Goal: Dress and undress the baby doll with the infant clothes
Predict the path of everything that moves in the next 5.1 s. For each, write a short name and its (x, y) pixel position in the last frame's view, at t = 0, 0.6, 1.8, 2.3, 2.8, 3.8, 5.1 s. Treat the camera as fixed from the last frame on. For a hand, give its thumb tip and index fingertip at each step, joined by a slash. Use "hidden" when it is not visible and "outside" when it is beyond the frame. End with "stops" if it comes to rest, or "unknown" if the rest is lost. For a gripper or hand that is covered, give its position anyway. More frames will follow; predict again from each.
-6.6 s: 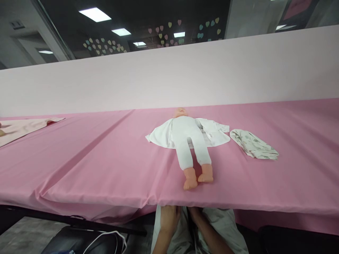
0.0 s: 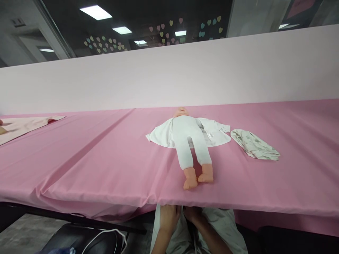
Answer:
right hand: (183, 203)/(181, 194) (185, 207)/(179, 205) (183, 204)/(180, 197) (183, 203)/(180, 194) (185, 206)/(180, 196) (183, 202)/(181, 191) (182, 199)/(182, 189)

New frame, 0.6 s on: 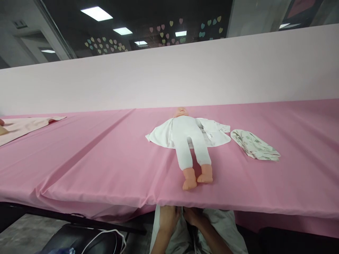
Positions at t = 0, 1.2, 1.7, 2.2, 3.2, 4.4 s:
right hand: (185, 208)/(179, 206) (183, 204)/(179, 198) (183, 203)/(180, 194) (185, 206)/(180, 197) (183, 202)/(181, 192) (182, 200)/(181, 189)

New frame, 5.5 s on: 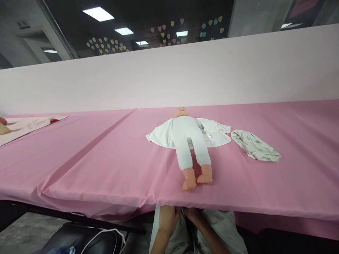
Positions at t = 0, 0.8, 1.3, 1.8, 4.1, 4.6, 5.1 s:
right hand: (181, 199)/(181, 189) (180, 197)/(182, 186) (180, 197)/(182, 187) (181, 199)/(181, 188) (178, 207)/(172, 205) (174, 218)/(167, 216) outside

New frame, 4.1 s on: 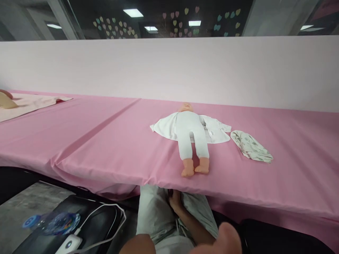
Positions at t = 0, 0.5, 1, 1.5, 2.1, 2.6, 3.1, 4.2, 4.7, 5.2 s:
white patterned infant pants: (251, 146) (251, 146) (251, 146) (251, 146) (251, 146) (251, 146) (242, 154) (236, 69) (208, 145) (218, 131)
right hand: (172, 193)/(167, 191) (169, 202)/(163, 200) (174, 250)/(167, 248) (238, 166)/(237, 160) (175, 123)/(176, 121) (196, 134)/(193, 123) (243, 145)/(239, 140) unknown

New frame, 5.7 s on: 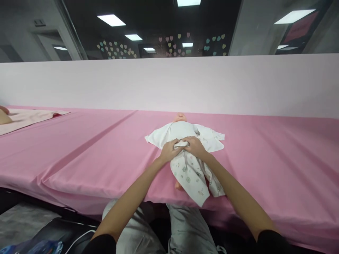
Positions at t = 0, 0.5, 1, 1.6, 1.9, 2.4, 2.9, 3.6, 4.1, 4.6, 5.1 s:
white patterned infant pants: (193, 169) (190, 168) (189, 169) (178, 160) (179, 160) (180, 162) (184, 160) (182, 155) (182, 150) (202, 146) (187, 173)
left hand: (183, 145)/(182, 145) (179, 143)/(180, 139) (180, 155)/(184, 148) (177, 138)/(180, 143) (175, 145)/(179, 143) (176, 141)/(179, 141) (174, 143)/(179, 143) (175, 145)/(180, 142) (174, 140)/(180, 138) (181, 160)/(186, 147) (171, 136)/(163, 126)
right hand: (183, 146)/(181, 143) (181, 138)/(185, 144) (183, 142)/(184, 140) (180, 149)/(182, 147) (184, 144)/(180, 142) (179, 156)/(177, 147) (179, 157)/(177, 147) (180, 156)/(176, 147) (182, 144)/(182, 141) (208, 124)/(206, 129) (186, 180)/(181, 174)

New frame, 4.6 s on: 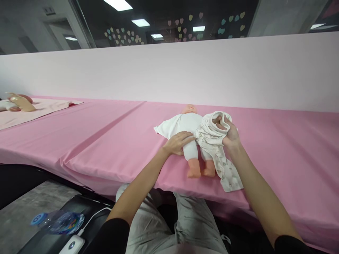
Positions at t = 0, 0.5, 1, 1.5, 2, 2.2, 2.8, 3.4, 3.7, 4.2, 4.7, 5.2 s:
white patterned infant pants: (215, 139) (199, 164) (212, 143) (196, 138) (196, 139) (198, 138) (192, 140) (194, 142) (195, 142) (198, 141) (194, 143) (206, 154)
left hand: (190, 152)/(196, 140) (181, 127)/(173, 117) (193, 141)/(196, 139) (189, 141)/(188, 135) (190, 142)/(190, 133) (191, 144)/(189, 134) (190, 142)/(189, 137) (192, 145)/(192, 142) (184, 131)/(191, 137) (178, 134)/(178, 130) (173, 135)/(174, 126) (202, 131)/(204, 135)
right hand: (223, 115)/(220, 121) (198, 172)/(192, 166) (207, 127)/(210, 123) (207, 136)/(205, 137) (206, 134)/(203, 128) (209, 131)/(203, 130) (197, 138)/(198, 130) (198, 134)/(201, 123) (196, 137)/(201, 129) (184, 156)/(178, 149) (197, 142)/(189, 139) (206, 145)/(203, 146)

